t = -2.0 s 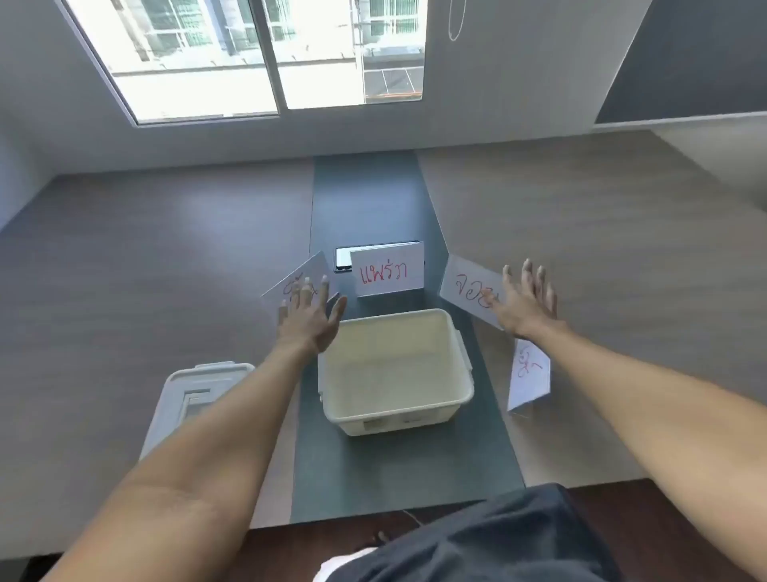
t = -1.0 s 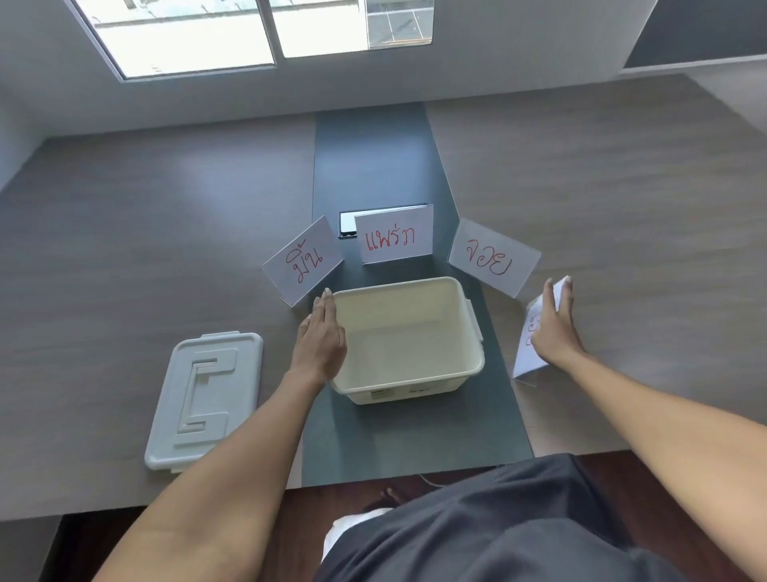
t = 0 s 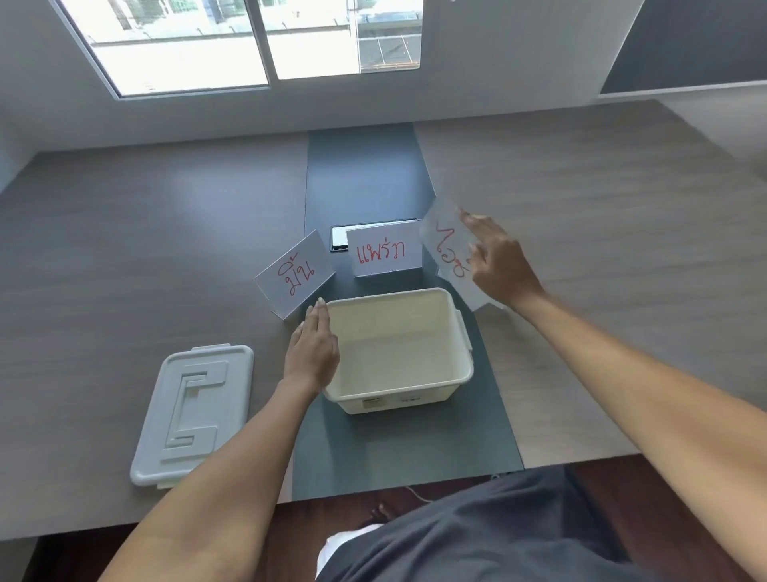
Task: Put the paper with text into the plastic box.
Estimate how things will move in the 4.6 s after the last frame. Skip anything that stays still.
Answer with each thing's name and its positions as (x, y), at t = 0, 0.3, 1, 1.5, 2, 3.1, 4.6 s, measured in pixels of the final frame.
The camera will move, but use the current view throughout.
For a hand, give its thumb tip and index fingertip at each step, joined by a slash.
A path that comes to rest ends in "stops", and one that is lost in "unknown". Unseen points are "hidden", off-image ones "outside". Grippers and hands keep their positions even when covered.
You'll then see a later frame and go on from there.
white card with red text ไอซ์: (453, 252) (414, 276) (407, 342) (405, 375) stops
white card with red text จอย: (479, 278) (479, 278) (479, 278) (479, 278) (479, 278) (471, 274) (410, 322)
left hand: (324, 332)/(318, 300) (323, 331)/(318, 299) (325, 329)/(319, 297) (327, 323)/(321, 293) (330, 318)/(324, 288) (333, 316)/(327, 286) (337, 313)/(328, 285)
right hand: (480, 247)/(464, 208) (434, 262)/(408, 230) (413, 323)/(387, 308) (404, 365)/(386, 367) (408, 316)/(404, 322) (498, 279)/(491, 271) (434, 293)/(422, 297)

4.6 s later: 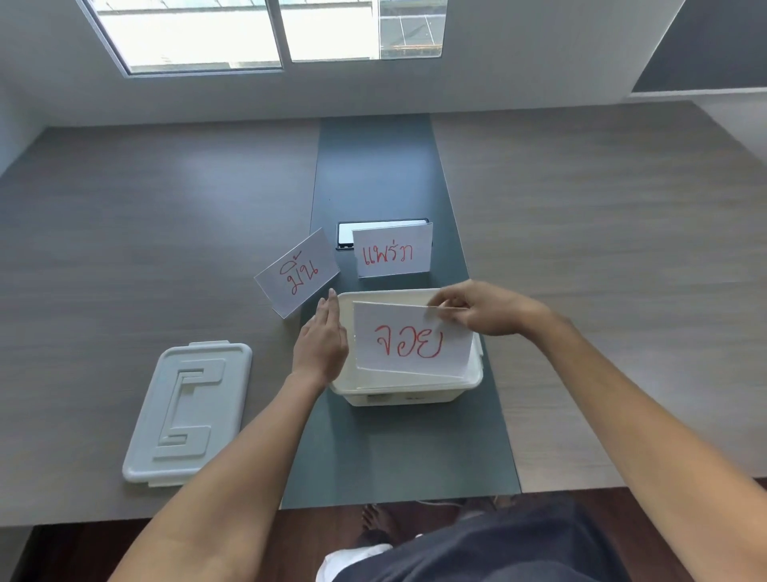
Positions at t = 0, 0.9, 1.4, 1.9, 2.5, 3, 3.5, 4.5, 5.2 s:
white card with red text จอย: (412, 340) (406, 382) stops
white card with red text แพร่วา: (393, 251) (393, 251) (393, 251) (393, 251) (392, 250) (399, 237) (399, 239) (405, 362) (400, 373)
right hand: (440, 311)/(427, 314) (425, 373)/(414, 371) (410, 278)/(406, 263) (412, 246)/(415, 215) (417, 241)/(407, 227) (425, 226)/(416, 226) (438, 220)/(426, 224) (433, 345)/(421, 345) (406, 300)/(397, 303)

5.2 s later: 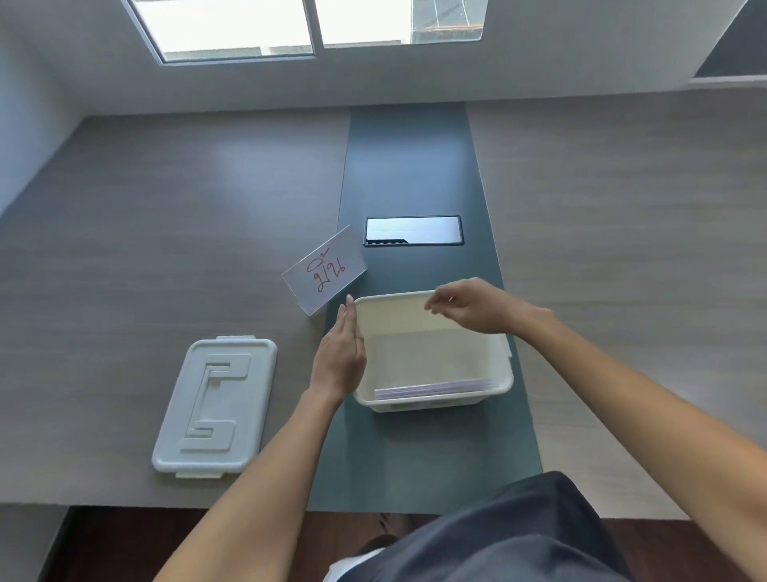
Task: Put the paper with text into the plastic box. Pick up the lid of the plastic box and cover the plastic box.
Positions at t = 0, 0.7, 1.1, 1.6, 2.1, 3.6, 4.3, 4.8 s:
white card with red text มิ้น: (324, 270) (324, 270) (325, 272) (340, 263) (377, 239) (427, 376) stops
left hand: (353, 328)/(350, 298) (337, 344)/(329, 312) (340, 342)/(327, 312) (340, 341)/(330, 314) (342, 341)/(330, 310) (352, 324)/(344, 294) (348, 316)/(337, 289) (243, 360)/(228, 332)
right hand: (438, 308)/(428, 309) (361, 252)/(347, 222) (345, 251)/(322, 241) (363, 239)/(351, 244) (393, 219)/(387, 223) (454, 367)/(439, 372) (418, 305)/(411, 288) (330, 295)/(324, 267)

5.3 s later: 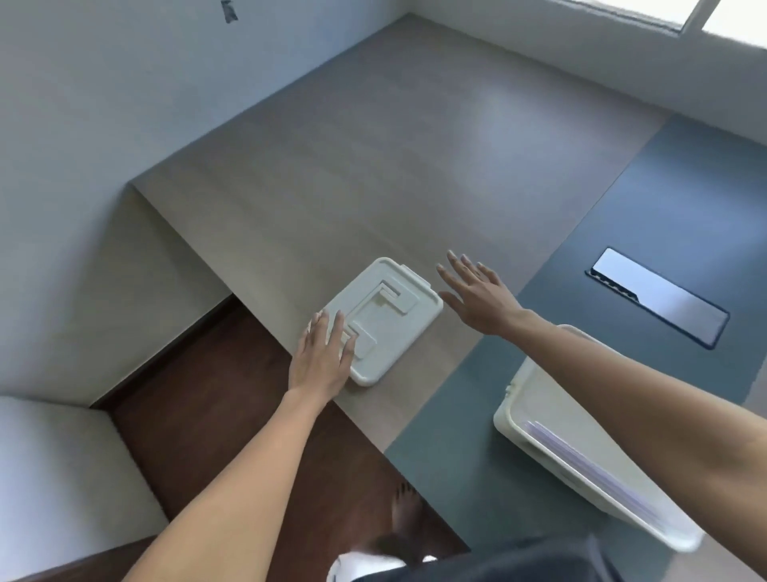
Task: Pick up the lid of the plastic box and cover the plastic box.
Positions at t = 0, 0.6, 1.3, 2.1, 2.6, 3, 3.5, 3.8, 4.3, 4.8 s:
plastic box lid with handle: (375, 320) (375, 320) (376, 326) (515, 263) (638, 322) (639, 377) (614, 410) (611, 420) stops
left hand: (349, 339)/(336, 311) (339, 354)/(314, 337) (316, 336)/(322, 346) (431, 255)/(430, 241) (543, 286)/(532, 268) (559, 321)/(555, 301) (535, 349)/(545, 332) (530, 360)/(539, 342) (536, 358)/(533, 344) (529, 350)/(537, 370)
right hand: (442, 292)/(441, 263) (403, 298)/(408, 275) (404, 293)/(425, 275) (620, 250)/(602, 250) outside outside (735, 476)/(733, 474) (735, 484)/(733, 482) (726, 477)/(715, 483) (727, 483)/(703, 474)

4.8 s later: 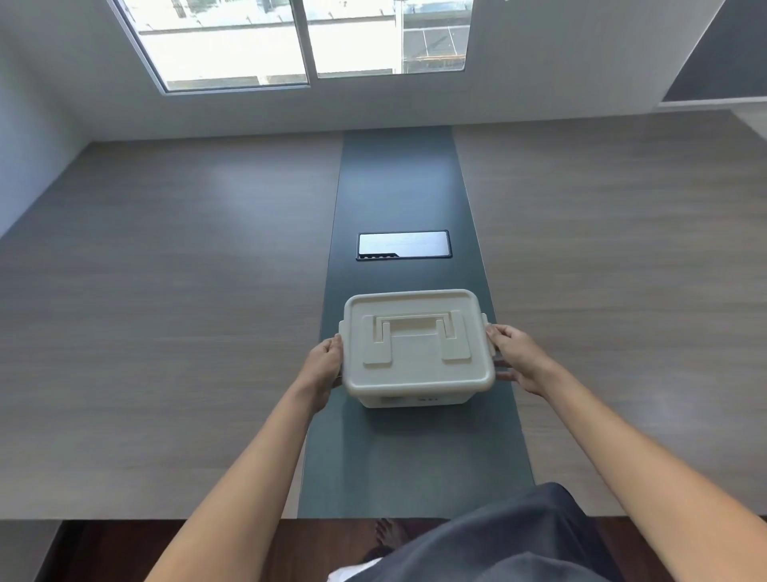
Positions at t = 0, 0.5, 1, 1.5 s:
plastic box lid with handle: (417, 342) (417, 342) (414, 336) (412, 310)
cream plastic box: (417, 356) (417, 356) (414, 351) (413, 326)
left hand: (339, 337)/(354, 347) (340, 335)/(348, 333) (347, 322)/(355, 331) (348, 312)/(352, 317)
right hand: (485, 326)/(478, 331) (486, 326)/(482, 335) (484, 322)/(483, 344) (475, 301)/(473, 312)

